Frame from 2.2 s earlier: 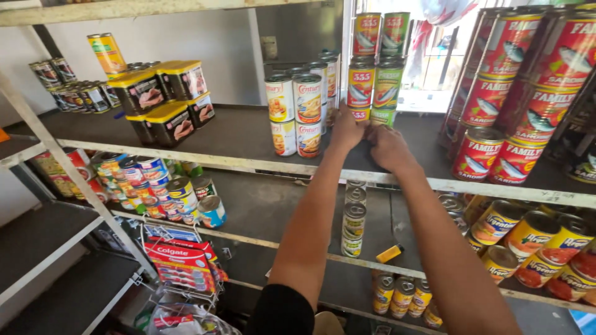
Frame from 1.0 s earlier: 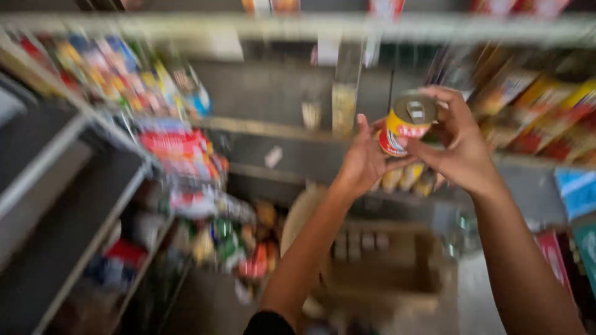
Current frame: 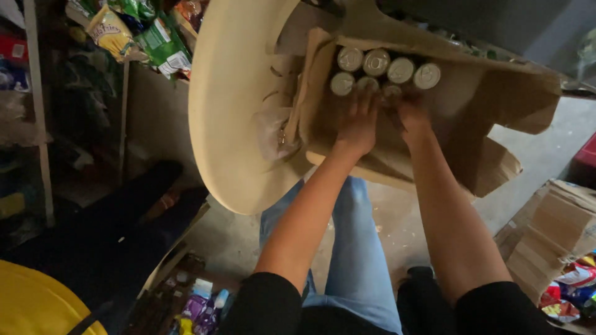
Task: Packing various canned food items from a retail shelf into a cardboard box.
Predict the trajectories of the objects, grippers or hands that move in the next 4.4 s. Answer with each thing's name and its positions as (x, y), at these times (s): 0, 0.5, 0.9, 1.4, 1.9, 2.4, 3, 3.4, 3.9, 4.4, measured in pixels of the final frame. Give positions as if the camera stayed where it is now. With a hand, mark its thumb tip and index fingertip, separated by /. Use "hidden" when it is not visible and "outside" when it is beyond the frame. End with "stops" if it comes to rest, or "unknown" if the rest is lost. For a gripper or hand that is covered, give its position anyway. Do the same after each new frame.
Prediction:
red 555 sardine can: hidden hidden hidden hidden hidden (566, 107) (425, 100) (423, 98) (433, 97) (433, 97)
right hand: (389, 91)/(387, 90) (400, 113)/(399, 106) unknown

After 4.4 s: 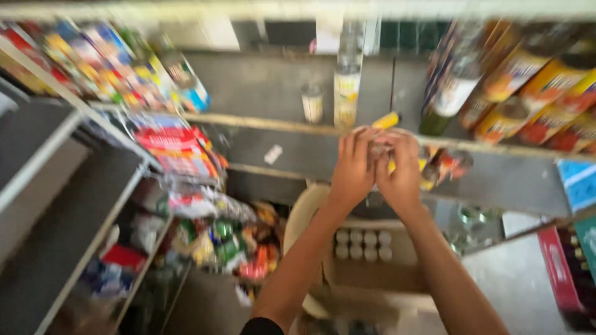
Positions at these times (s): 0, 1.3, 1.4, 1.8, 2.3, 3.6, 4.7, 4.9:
red 555 sardine can: outside outside outside outside outside outside (385, 127) (382, 191)
left hand: (375, 153)/(377, 127) outside outside outside outside outside (359, 126)/(382, 122) (365, 190)/(377, 196)
right hand: (383, 153)/(382, 140) outside outside outside outside outside (375, 145)/(396, 99) (380, 203)/(379, 175)

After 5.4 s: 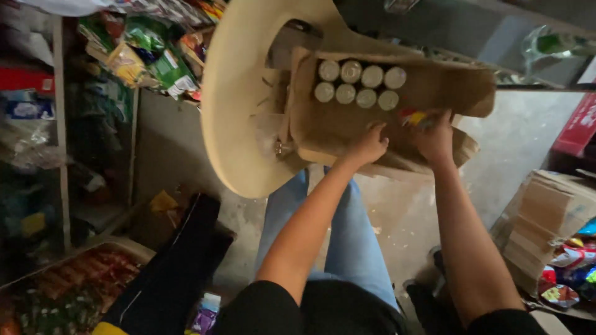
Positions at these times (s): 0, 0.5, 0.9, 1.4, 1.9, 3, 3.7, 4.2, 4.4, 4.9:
red 555 sardine can: (418, 118) (411, 82) stops
red 555 sardine can: hidden hidden hidden hidden hidden hidden (435, 130) (439, 86) stops
left hand: (387, 138)/(383, 123) (378, 124)/(388, 97) (383, 117)/(394, 82) (403, 80)/(408, 52) unknown
right hand: (409, 122)/(431, 110) (404, 86)/(420, 74) (415, 89)/(424, 85) (416, 78)/(418, 64) unknown

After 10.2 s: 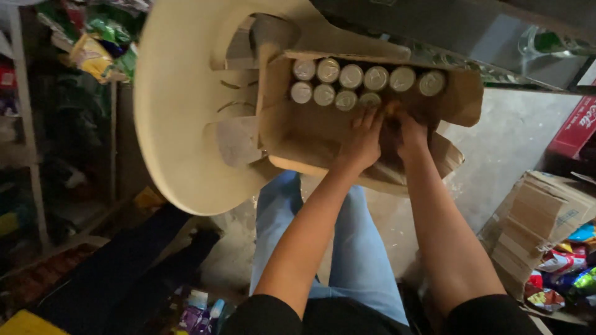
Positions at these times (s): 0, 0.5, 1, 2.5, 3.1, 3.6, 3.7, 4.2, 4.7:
red 555 sardine can: (394, 112) (387, 103) hidden (392, 98) stops
red 555 sardine can: hidden hidden hidden hidden (422, 131) (409, 101) (410, 102) (408, 103) (421, 98)
left hand: (374, 138)/(381, 109) (366, 138)/(370, 105) (340, 68)/(348, 52) unknown
right hand: (397, 111)/(398, 104) (386, 103)/(391, 107) (351, 83)/(354, 68) unknown

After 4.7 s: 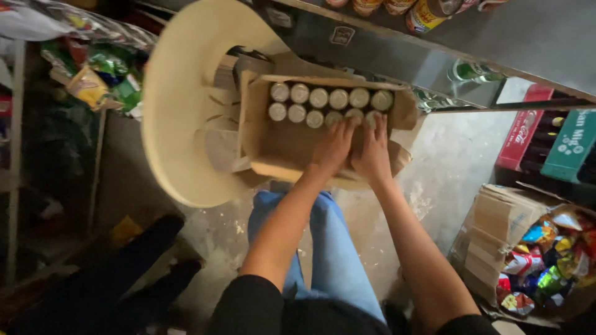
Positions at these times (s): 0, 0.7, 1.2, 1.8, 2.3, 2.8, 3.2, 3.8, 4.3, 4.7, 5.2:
red 555 sardine can: hidden hidden hidden hidden (311, 91) (306, 138) (288, 126) (277, 122) (278, 118) hidden hidden

